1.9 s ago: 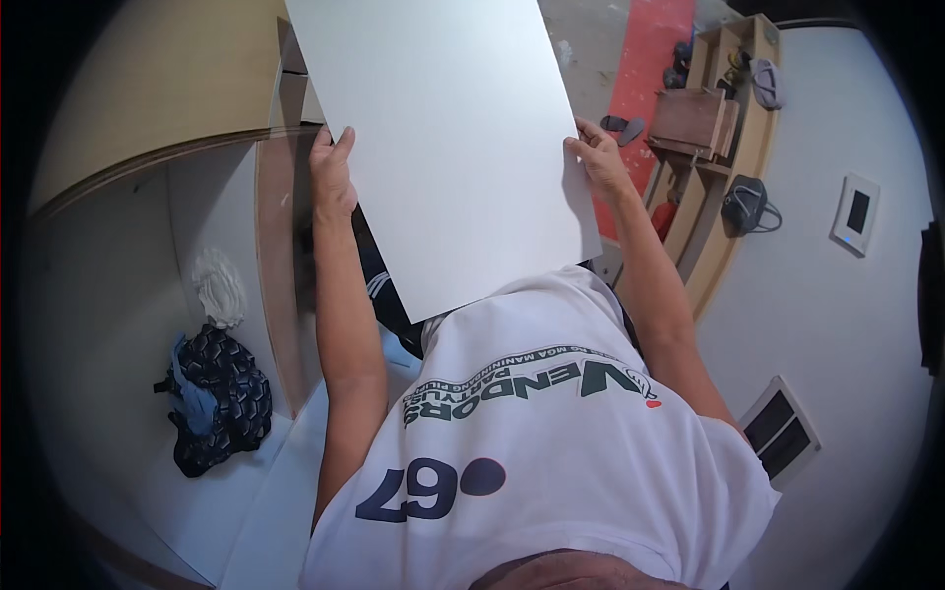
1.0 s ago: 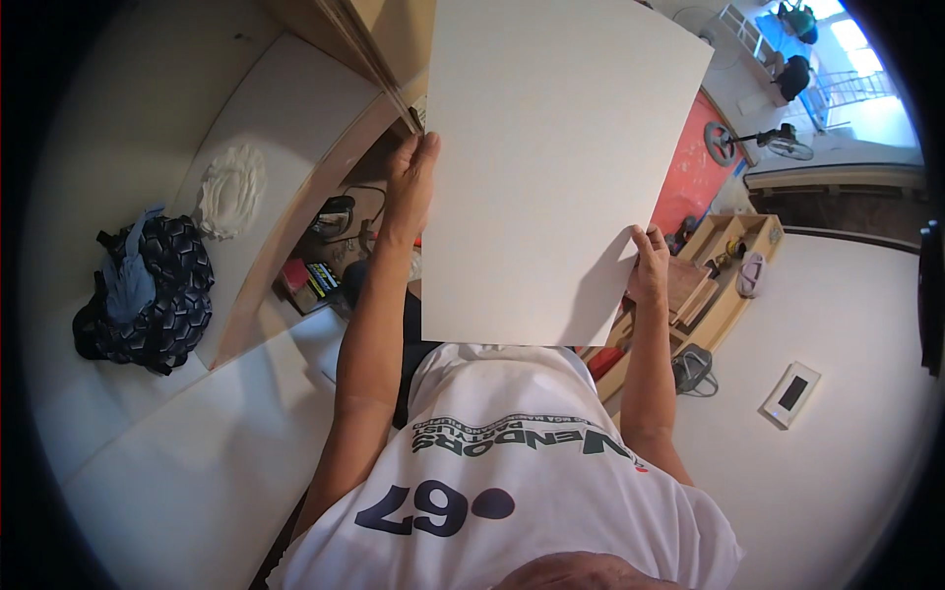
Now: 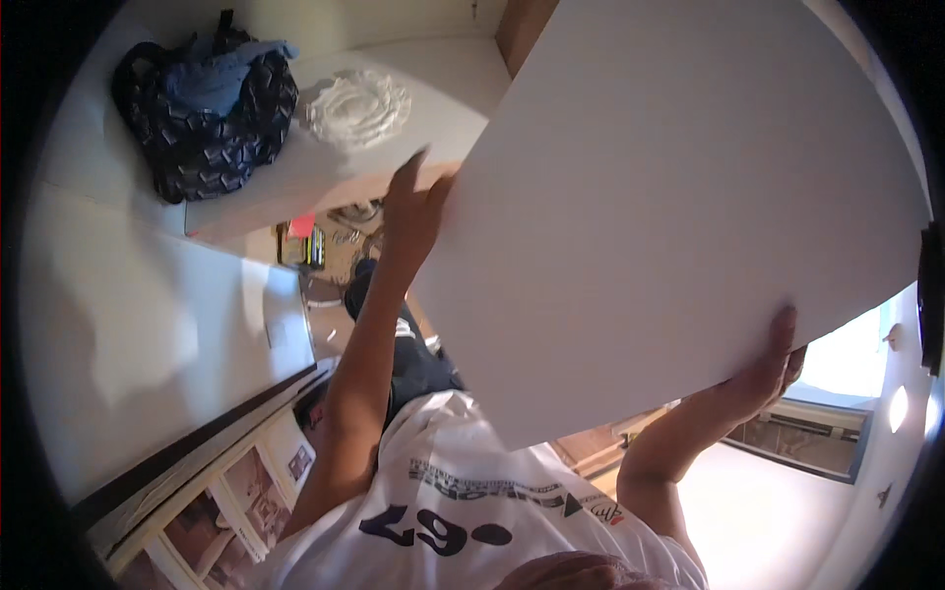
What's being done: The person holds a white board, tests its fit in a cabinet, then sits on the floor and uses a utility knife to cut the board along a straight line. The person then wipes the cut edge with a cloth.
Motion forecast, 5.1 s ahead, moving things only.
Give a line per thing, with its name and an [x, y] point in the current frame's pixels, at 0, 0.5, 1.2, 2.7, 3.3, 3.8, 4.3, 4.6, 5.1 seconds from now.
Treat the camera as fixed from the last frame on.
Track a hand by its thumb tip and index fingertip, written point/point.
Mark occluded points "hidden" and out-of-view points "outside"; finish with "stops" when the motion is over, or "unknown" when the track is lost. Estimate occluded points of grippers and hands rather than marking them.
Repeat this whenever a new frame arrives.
white laminate board: [657, 229] [661, 117] [621, 22] outside outside [601, 28] [606, 29] outside outside
left hand: [446, 178]/[419, 152] [400, 207]/[390, 192] [433, 100]/[430, 101] [538, 83]/[529, 75] [532, 77]/[516, 59] [533, 83]/[512, 62] [542, 117]/[517, 58] stops
right hand: [780, 322]/[792, 302] [770, 215]/[769, 192] [696, 20]/[681, 26] outside outside outside outside/[707, 2] outside outside

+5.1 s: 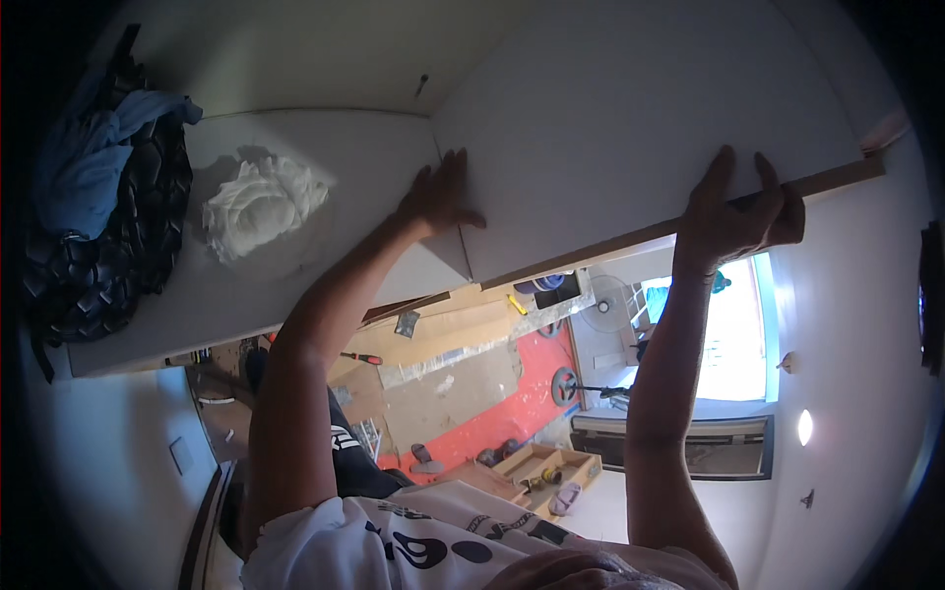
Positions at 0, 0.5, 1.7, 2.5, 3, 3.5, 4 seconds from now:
white laminate board: [628, 111] [604, 146] [599, 164] [591, 156] [588, 158] [589, 158] [597, 159]
left hand: [482, 224]/[459, 151] [478, 213]/[458, 142] [481, 213]/[461, 136] [464, 237]/[460, 152] [465, 239]/[461, 154] [464, 247]/[463, 160] [464, 253]/[464, 171]
right hand: [722, 147]/[760, 156] [601, 227]/[641, 229] [582, 239]/[586, 244] [579, 241]/[585, 247] [585, 240]/[590, 240] [584, 241]/[592, 239] [580, 236]/[584, 238]

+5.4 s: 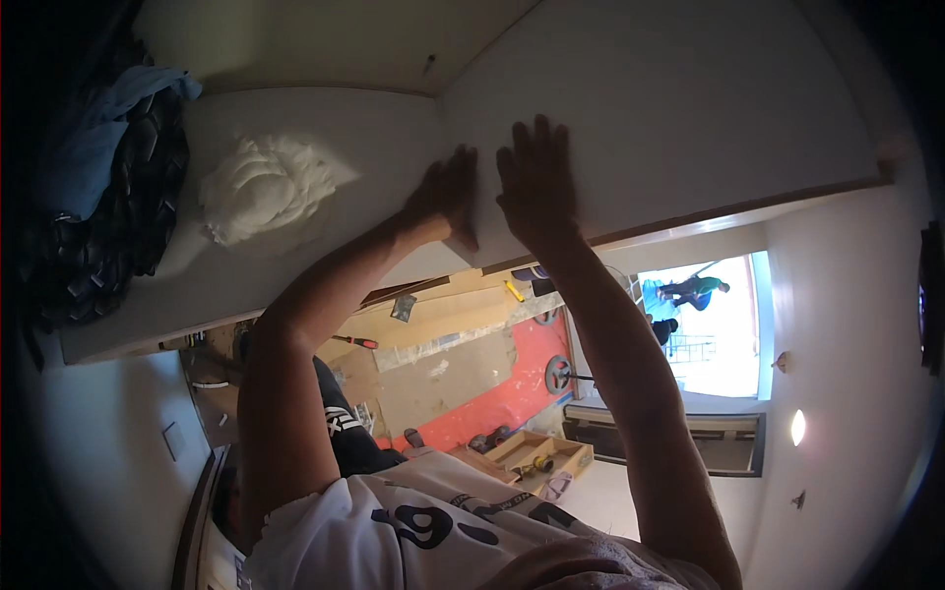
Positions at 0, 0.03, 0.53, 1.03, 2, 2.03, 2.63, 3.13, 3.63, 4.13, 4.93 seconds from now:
white laminate board: [642, 106] [644, 108] [632, 112] [641, 113] [667, 113] [664, 112] [647, 104] [655, 108] [649, 115] [633, 120] [662, 115]
right hand: [506, 190]/[509, 149] [505, 188]/[508, 146] [576, 71]/[584, 36] [636, 21]/outside [799, 168]/[852, 193] [798, 162]/[849, 188] [814, 165]/[822, 172] [813, 158]/[819, 167] [817, 156]/[826, 158] [821, 163]/[826, 147] [804, 127]/[833, 140]

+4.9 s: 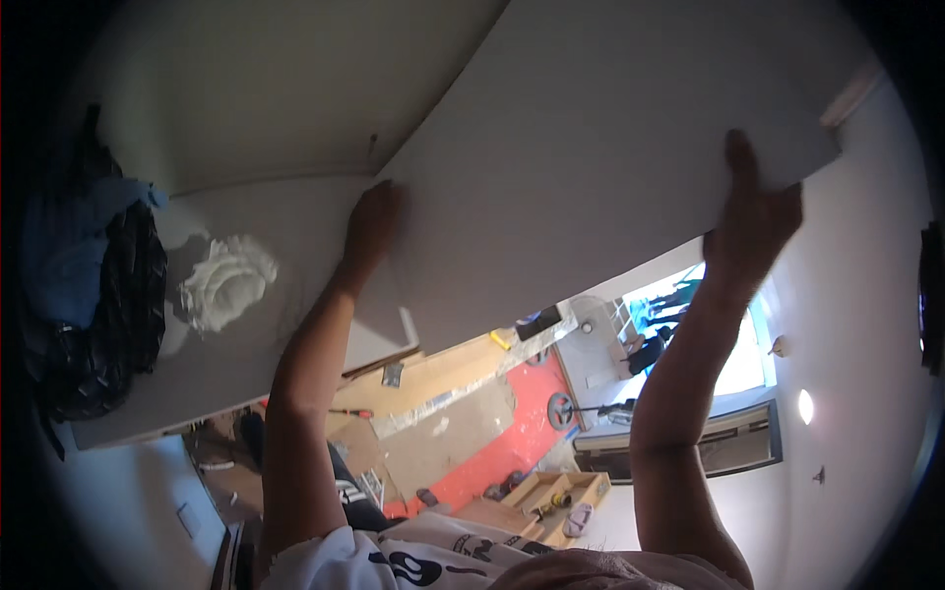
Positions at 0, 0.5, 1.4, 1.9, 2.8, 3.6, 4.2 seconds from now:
white laminate board: [598, 155] [565, 170] [568, 146] [580, 160] [574, 137] [590, 141] [590, 149]
left hand: [385, 200]/[388, 178] [361, 178]/[341, 167] [408, 208]/[391, 184] [426, 218]/[404, 181] [500, 97]/[485, 61] outside [596, 7]/outside
right hand: [736, 133]/[772, 133] [736, 160]/[763, 159] [736, 135]/[808, 151] [739, 147]/[785, 143] [748, 150]/[767, 130] [742, 168]/[764, 149] [762, 148]/[788, 151]

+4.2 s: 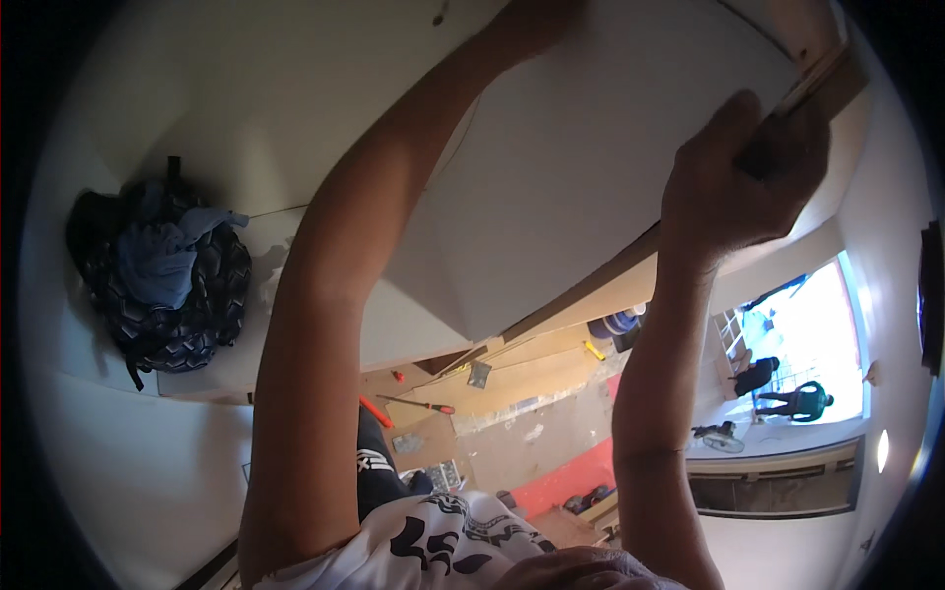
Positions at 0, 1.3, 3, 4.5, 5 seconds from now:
white laminate board: [583, 147] [642, 430] [632, 531] [574, 437] [576, 450]
left hand: outside [360, 296]/[348, 279] [321, 267]/[311, 250] unknown
right hand: [752, 101]/[794, 98] [817, 492]/[832, 478] [664, 588]/[676, 589] [628, 494]/[627, 487] [620, 507]/[618, 501]

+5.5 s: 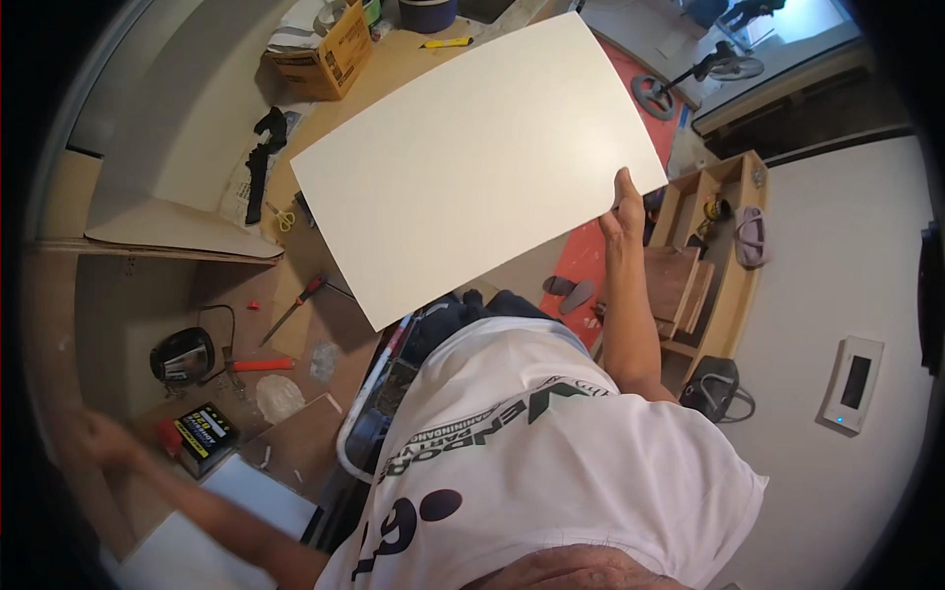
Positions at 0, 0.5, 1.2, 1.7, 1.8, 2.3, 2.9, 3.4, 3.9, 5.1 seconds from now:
white laminate board: [480, 165] [455, 171] [458, 156] [498, 158] [505, 153] [523, 158] [542, 160] [560, 162] [498, 175] [444, 176]
right hand: [624, 170]/[614, 158] [599, 162]/[589, 153] [617, 176]/[604, 165] [665, 178]/[656, 171] [673, 181]/[666, 174] [680, 193]/[673, 189] [680, 195]/[673, 189] [673, 197]/[667, 191] [658, 218]/[655, 207] [573, 188]/[553, 181]

